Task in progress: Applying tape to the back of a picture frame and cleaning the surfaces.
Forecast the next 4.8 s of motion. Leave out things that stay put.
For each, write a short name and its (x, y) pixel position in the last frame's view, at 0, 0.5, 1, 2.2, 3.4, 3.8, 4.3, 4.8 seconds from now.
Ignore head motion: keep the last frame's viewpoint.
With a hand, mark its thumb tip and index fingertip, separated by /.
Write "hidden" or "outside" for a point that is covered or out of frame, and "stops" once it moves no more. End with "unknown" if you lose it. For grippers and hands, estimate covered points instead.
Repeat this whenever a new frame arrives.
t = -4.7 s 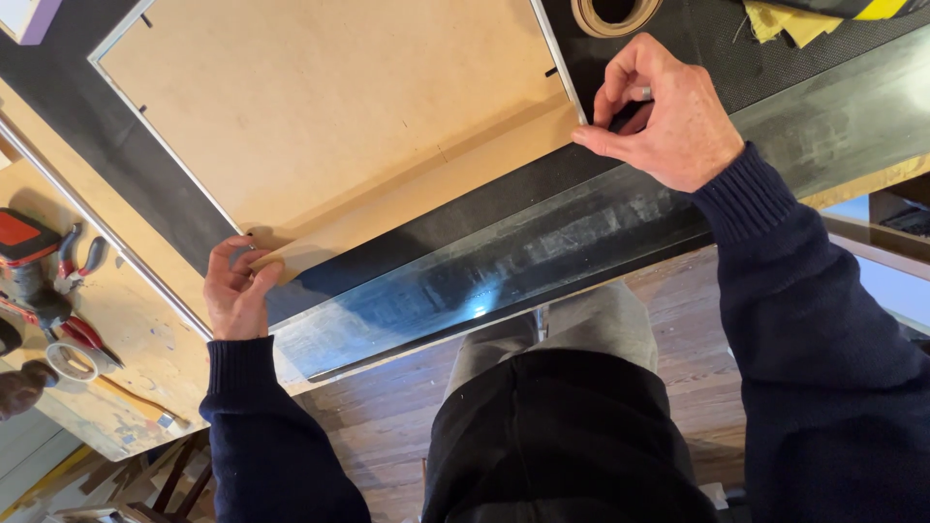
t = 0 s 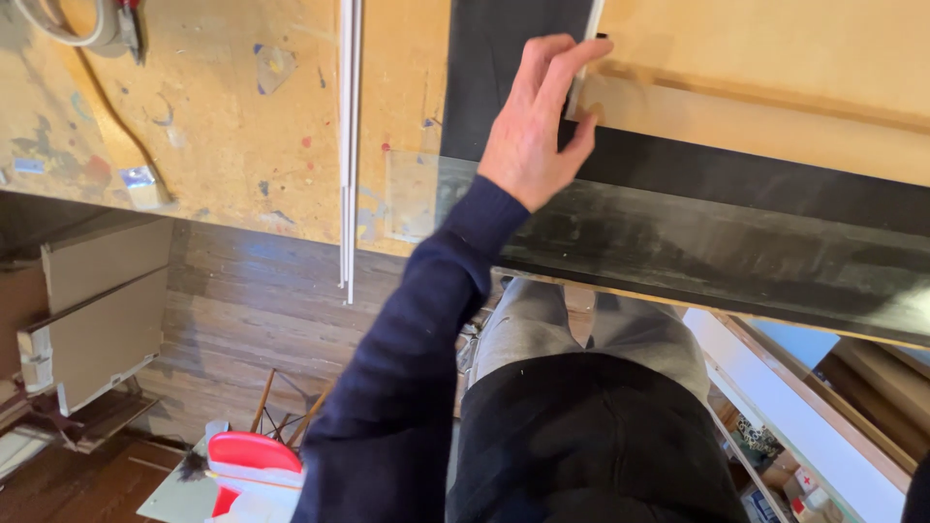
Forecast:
strip of brown paper tape: (792, 123) (776, 128) (795, 135) (764, 135) (790, 138) stops
left hand: (594, 123)/(608, 47) (579, 177)/(573, 124) (581, 192)/(574, 127) (620, 203)/(639, 132) (558, 188)/(543, 126) (461, 298)/(514, 286) (485, 299)/(540, 286) outside/(786, 516)

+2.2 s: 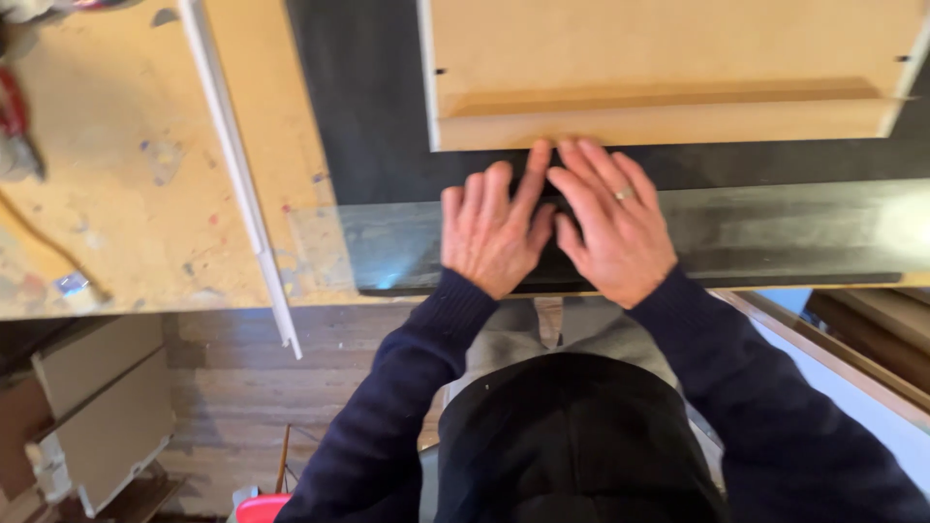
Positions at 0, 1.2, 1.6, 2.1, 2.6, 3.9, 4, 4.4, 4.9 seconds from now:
strip of brown paper tape: (661, 122) (691, 118) stops
left hand: (547, 208)/(541, 141) (487, 204)/(455, 151) (431, 320)/(482, 299) (451, 317)/(501, 296) outside/(752, 485) outside/(928, 502) (824, 501)/(833, 480) outside (576, 259)/(553, 232)
right hand: (562, 214)/(560, 167) (871, 198)/(920, 162) (829, 318)/(798, 326) (789, 324)/(767, 312) (815, 512)/(708, 420) outside outside (902, 476)/(829, 397) (929, 160)/outside

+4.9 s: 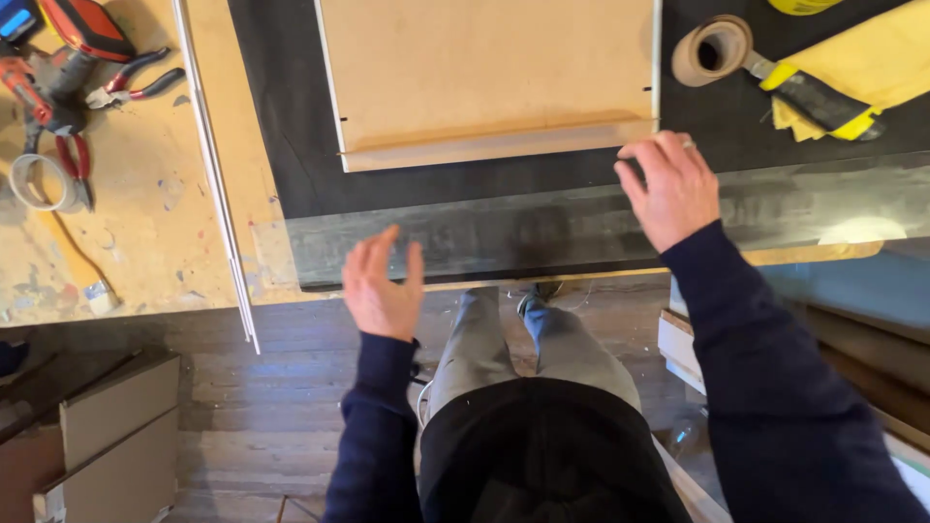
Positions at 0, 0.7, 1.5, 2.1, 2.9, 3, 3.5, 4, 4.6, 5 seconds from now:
strip of brown paper tape: (500, 144) (493, 152) (492, 161) (478, 165) (473, 170) (476, 172) (494, 171) (505, 170) (506, 185) (501, 184)
yellow cloth: (865, 70) (865, 70) (865, 70) (865, 70) (865, 70) (865, 70) (865, 70) (865, 70) (865, 70) (839, 109)
left hand: (415, 247)/(396, 228) (344, 183)/(336, 185) (343, 186)/(335, 189) (338, 192)/(332, 195) (339, 195)/(335, 197) (339, 195)/(334, 197) (342, 200)/(339, 187) (355, 187)/(350, 184) (372, 192)/(368, 190) (405, 204)/(399, 186)
right hand: (621, 165)/(631, 159) (619, 153)/(627, 150) (546, 170)/(550, 165) (415, 186)/(415, 181) (343, 193)/(341, 187) (353, 193)/(352, 187) (392, 190)/(389, 186) (526, 168)/(528, 162) (652, 171)/(649, 158) (884, 91)/(892, 34)

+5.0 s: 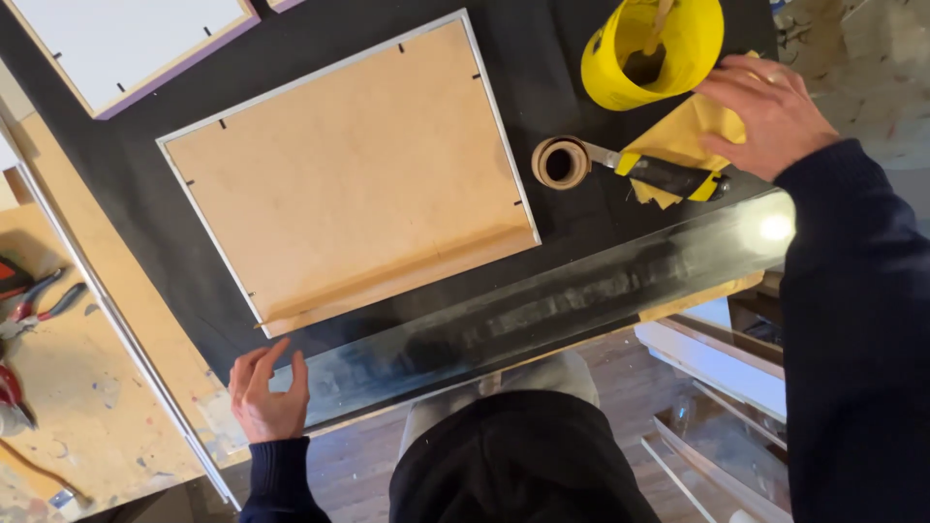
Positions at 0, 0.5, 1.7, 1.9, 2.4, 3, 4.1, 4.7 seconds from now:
yellow cloth: (689, 137) (763, 104) (564, 295) (578, 247) (570, 254) (683, 258) (545, 262) (545, 256)
left hand: (296, 350)/(284, 336) (365, 348)/(354, 330) (435, 374)/(436, 336) (312, 377)/(296, 361) (243, 353)/(228, 351) (239, 354)/(230, 357) (236, 354)/(227, 357) (242, 363)/(228, 353)
right hand: (706, 142)/(696, 92) (799, 94)/(796, 81) (500, 326)/(481, 304) (507, 292)/(475, 263) (486, 288)/(468, 277) (551, 287)/(541, 272) (458, 306)/(426, 287) (431, 300)/(408, 288)

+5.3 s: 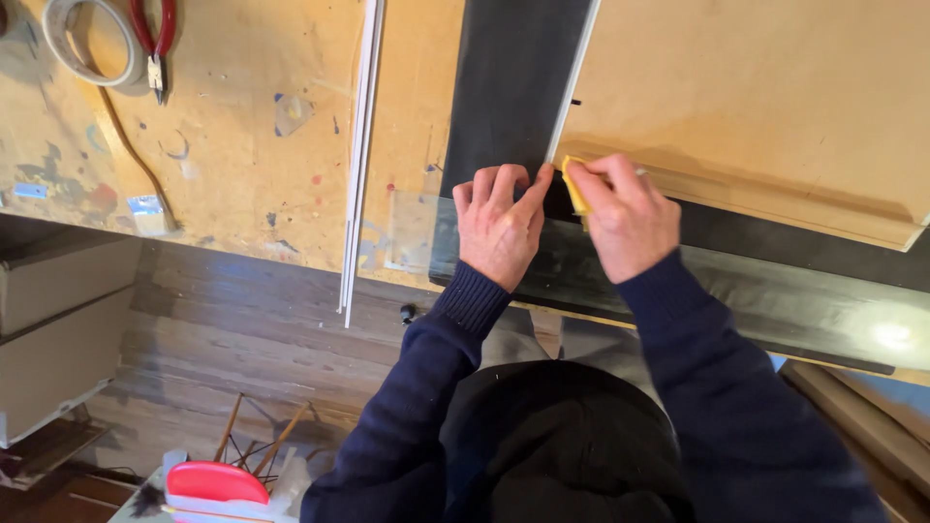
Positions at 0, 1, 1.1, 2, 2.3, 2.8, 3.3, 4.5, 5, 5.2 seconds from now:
strip of brown paper tape: (734, 199) (718, 193) (721, 192) (724, 194) (715, 191) (701, 190) (699, 186) (729, 194) stops
yellow cloth: (575, 185) (548, 179) (577, 183) (565, 170) (565, 163) (550, 173) (546, 174) outside outside outside
left hand: (539, 203)/(549, 165) (548, 222)/(544, 179) (552, 221)/(544, 173) (550, 227)/(546, 177) (546, 229)/(540, 175) (546, 233)/(539, 185) (549, 237)/(537, 186) (598, 242)/(579, 187) stops
right hand: (590, 192)/(576, 167) (569, 190)/(555, 157) (594, 198)/(581, 164) (584, 179)/(566, 145) (582, 181)/(562, 141) (564, 171)/(541, 142) (562, 174)/(541, 139) outside outside outside

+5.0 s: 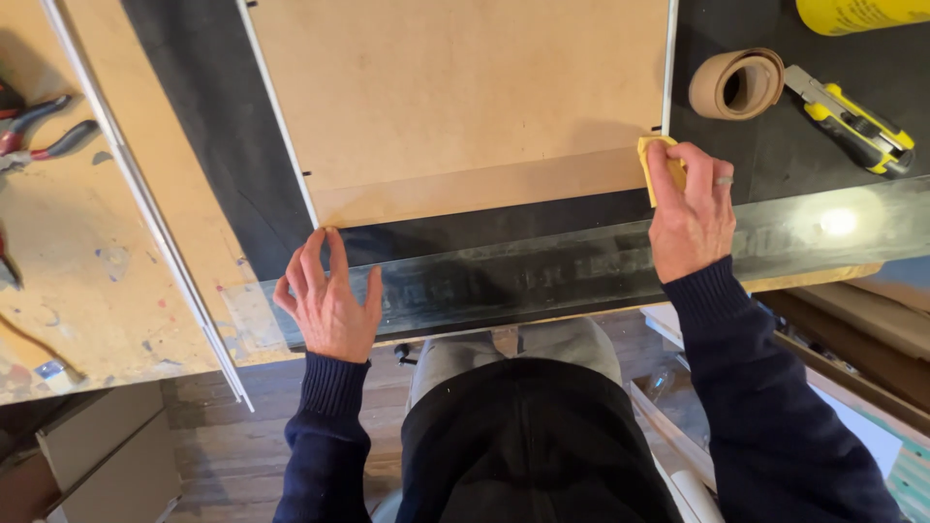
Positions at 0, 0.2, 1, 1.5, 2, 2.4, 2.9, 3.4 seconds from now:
yellow cloth: (657, 164) (654, 172) (627, 173) (537, 191) (328, 213) (310, 219) (317, 231) (342, 237)
left hand: (376, 272)/(334, 233) (378, 271)/(334, 235) (377, 228)/(309, 203) (347, 257)/(299, 225) (370, 270)/(318, 239) (368, 277)/(313, 242) (372, 279)/(321, 248) (325, 243)/(295, 189)
right hand: (666, 192)/(652, 147) (672, 206)/(651, 158) (635, 201)/(616, 162) (527, 209)/(505, 181) (335, 239)/(300, 219) (330, 225)/(295, 223) (342, 215)/(301, 216) (341, 244)/(330, 238)

